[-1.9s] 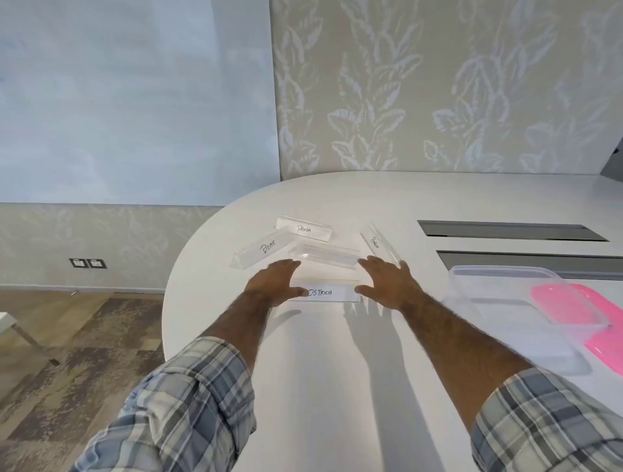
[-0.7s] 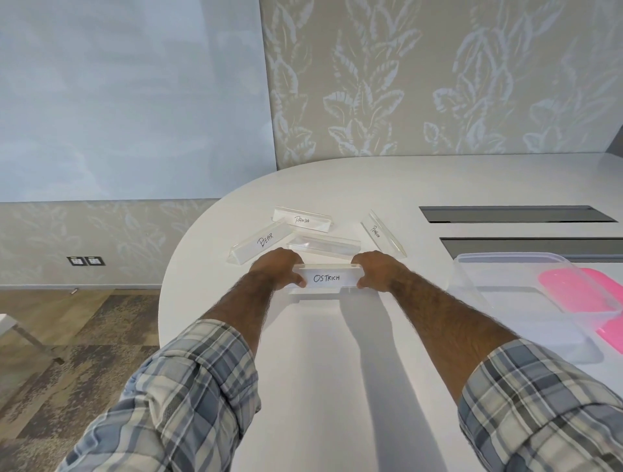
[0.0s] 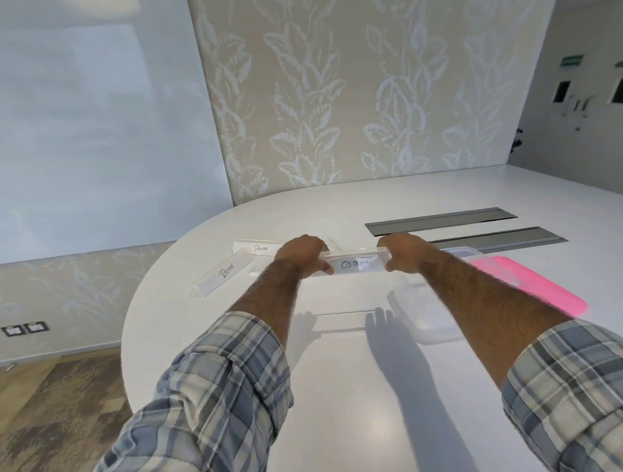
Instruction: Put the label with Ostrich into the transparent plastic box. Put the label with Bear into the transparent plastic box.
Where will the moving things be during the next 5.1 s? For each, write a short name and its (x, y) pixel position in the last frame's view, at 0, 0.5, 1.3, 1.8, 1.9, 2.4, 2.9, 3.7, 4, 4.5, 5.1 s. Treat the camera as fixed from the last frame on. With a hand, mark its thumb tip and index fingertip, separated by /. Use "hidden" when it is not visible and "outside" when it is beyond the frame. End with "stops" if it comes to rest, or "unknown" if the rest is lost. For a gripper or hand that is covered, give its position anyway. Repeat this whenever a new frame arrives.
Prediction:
Ostrich name label: (354, 263) (440, 250) (442, 266) (435, 283) (434, 285) (432, 289) (437, 290) stops
left hand: (335, 273)/(330, 258) (428, 261)/(418, 245) (438, 270)/(422, 253) (429, 285)/(415, 271) (427, 288)/(415, 276) (417, 289)/(412, 283) (425, 265)/(413, 261) (226, 268)/(205, 255) (216, 271)/(200, 258) (216, 285)/(205, 281) (209, 278)/(204, 268)
right hand: (395, 267)/(387, 250) (469, 256)/(459, 239) (470, 276)/(457, 259) (463, 289)/(449, 272) (462, 291)/(448, 273) (458, 290)/(448, 278) (447, 259)/(443, 255) (285, 250)/(286, 230) (243, 249)/(243, 232) (236, 261)/(240, 250) (240, 268)/(234, 248)

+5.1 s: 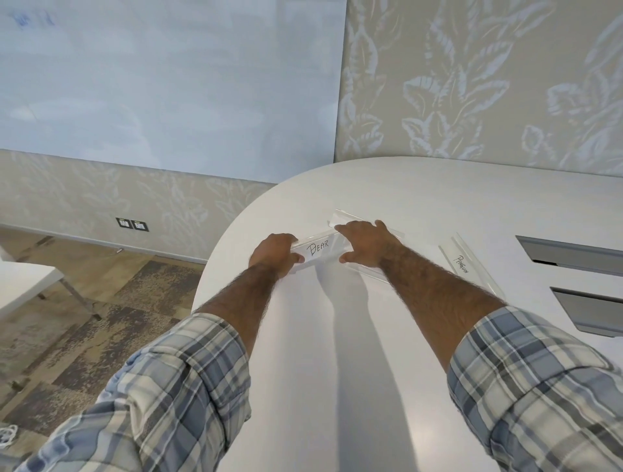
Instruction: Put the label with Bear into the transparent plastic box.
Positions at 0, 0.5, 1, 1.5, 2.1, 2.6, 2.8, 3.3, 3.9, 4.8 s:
Bear name label: (317, 247) (332, 231) (492, 243) outside outside outside outside outside outside outside
left hand: (301, 258)/(297, 243) (313, 244)/(317, 226) (463, 257)/(467, 235) outside outside outside outside outside outside (562, 338)/(507, 295)
right hand: (342, 258)/(339, 227) (361, 238)/(359, 218) (536, 259)/(533, 236) outside outside outside outside outside outside outside

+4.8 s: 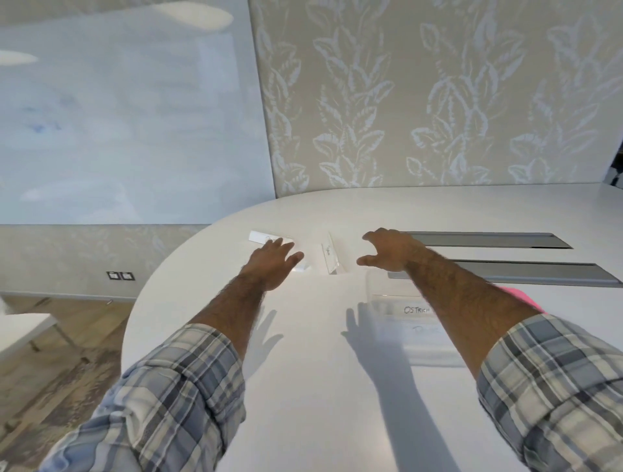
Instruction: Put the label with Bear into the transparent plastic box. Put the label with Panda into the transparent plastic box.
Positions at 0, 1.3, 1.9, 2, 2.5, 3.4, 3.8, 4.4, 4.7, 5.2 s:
blank clear label holder: (297, 266) (281, 257) (280, 264) (279, 264) (279, 271) (344, 254) (409, 251) (426, 275) (420, 282) (419, 288)
left hand: (299, 254)/(291, 243) (262, 258)/(266, 240) (260, 266)/(266, 253) (258, 268)/(265, 254) (258, 274)/(262, 265) (318, 262)/(314, 249) (382, 264)/(375, 247) (404, 286)/(398, 268) (398, 290)/(395, 272) (403, 296)/(399, 278)
right hand: (358, 261)/(366, 238) (297, 263)/(304, 251) (299, 269)/(305, 261) (298, 270)/(304, 262) (301, 274)/(304, 265) (374, 257)/(372, 243) (446, 259)/(440, 242) (456, 286)/(452, 270) (449, 293)/(444, 276) (452, 297)/(447, 282)

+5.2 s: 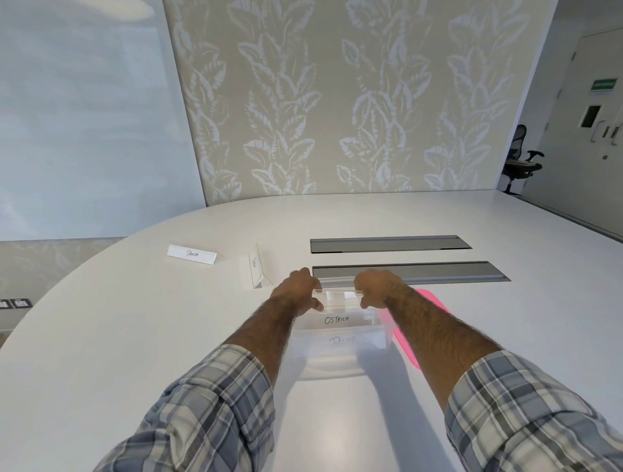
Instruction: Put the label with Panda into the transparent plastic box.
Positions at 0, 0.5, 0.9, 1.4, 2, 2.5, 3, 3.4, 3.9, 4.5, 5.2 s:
blank clear label holder: (337, 297) (334, 306) (335, 309) (336, 309) hidden hidden hidden hidden hidden hidden hidden
left hand: (320, 307)/(318, 289) (317, 316)/(315, 296) (311, 321)/(308, 303) (313, 314)/(310, 299) (244, 273)/(236, 256) (136, 261)/(135, 245) (133, 258)/(135, 239) (153, 246)/(156, 227) (174, 255)/(180, 233) (169, 261)/(176, 251) (161, 258)/(169, 250)
right hand: (366, 304)/(362, 289) (360, 310)/(358, 299) (356, 311)/(353, 298) (356, 300)/(354, 294) (287, 277)/(295, 258) (203, 268)/(217, 251) (198, 267)/(204, 252) (204, 258)/(214, 245) (201, 254)/(215, 244) (203, 262)/(209, 253) (205, 257)/(202, 251)

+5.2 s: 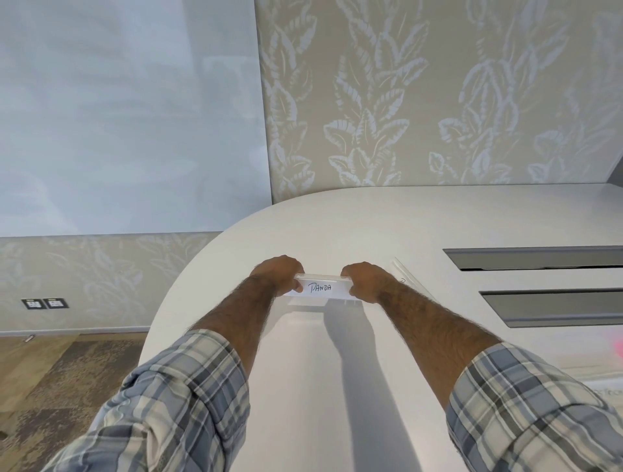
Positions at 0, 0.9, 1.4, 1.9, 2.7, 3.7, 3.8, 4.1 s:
Panda name label: (323, 286) (398, 271) (559, 312) outside outside outside outside outside
left hand: (299, 287)/(301, 273) (374, 278)/(371, 256) (544, 333)/(521, 299) outside outside/(621, 389) (618, 418)/(597, 411) (616, 420)/(594, 410) outside/(596, 414)
right hand: (359, 286)/(345, 275) (458, 275)/(433, 263) outside/(607, 300) outside outside outside outside outside

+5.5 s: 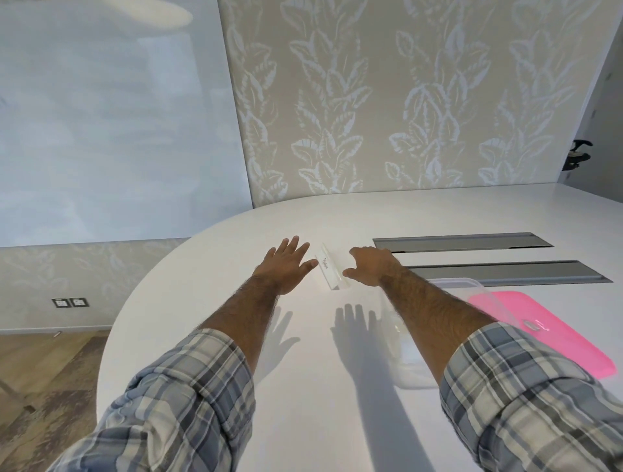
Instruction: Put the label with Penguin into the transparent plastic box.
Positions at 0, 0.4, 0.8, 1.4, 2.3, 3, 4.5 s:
Penguin name label: (329, 267) (325, 265) (328, 266) (321, 272) (316, 287) (318, 273) (423, 282)
left hand: (311, 260)/(304, 243) (291, 261)/(289, 247) (295, 264)/(295, 248) (293, 271)/(298, 248) (288, 285)/(291, 274) (288, 273)/(293, 261) (418, 295)/(410, 273)
right hand: (345, 267)/(354, 257) (330, 265)/(333, 264) (331, 270)/(334, 268) (334, 273)/(330, 269) (329, 287)/(328, 274) (334, 270)/(332, 256) (476, 287)/(463, 267)

